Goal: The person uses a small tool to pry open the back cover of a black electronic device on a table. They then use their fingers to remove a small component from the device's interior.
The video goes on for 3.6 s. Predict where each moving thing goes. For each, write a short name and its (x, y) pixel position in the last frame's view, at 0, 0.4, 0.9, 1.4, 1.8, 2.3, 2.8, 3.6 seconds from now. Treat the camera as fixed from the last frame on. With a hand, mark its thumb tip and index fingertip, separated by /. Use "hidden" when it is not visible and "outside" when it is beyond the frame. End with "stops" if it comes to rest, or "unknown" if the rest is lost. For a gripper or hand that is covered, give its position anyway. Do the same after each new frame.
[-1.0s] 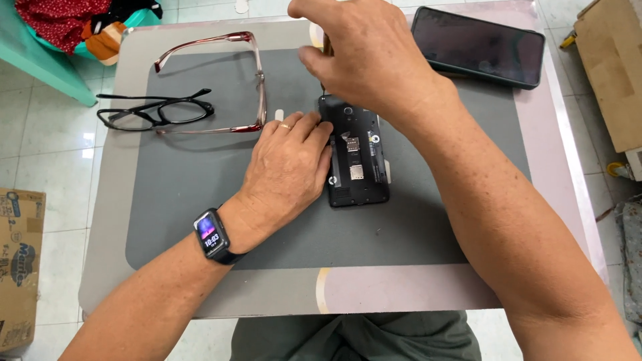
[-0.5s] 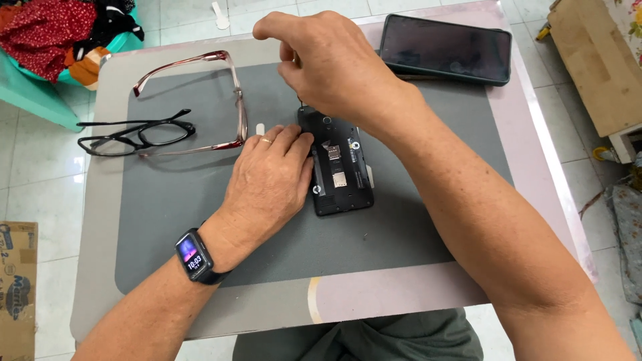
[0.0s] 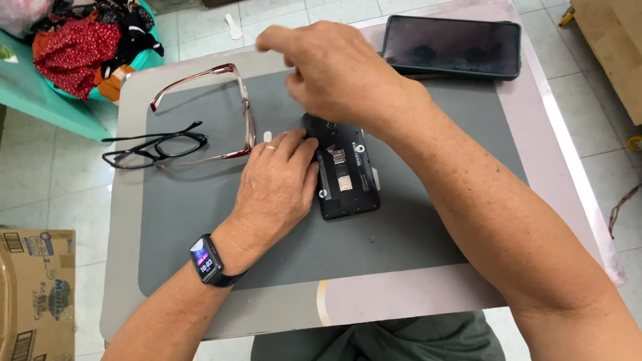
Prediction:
right hand: (306, 72)/(263, 47) (295, 76)/(280, 63) (315, 83)/(262, 63) (310, 80)/(282, 70) (313, 77)/(278, 67) (302, 77)/(271, 57) (288, 72)/(294, 60) (292, 79)/(266, 51)

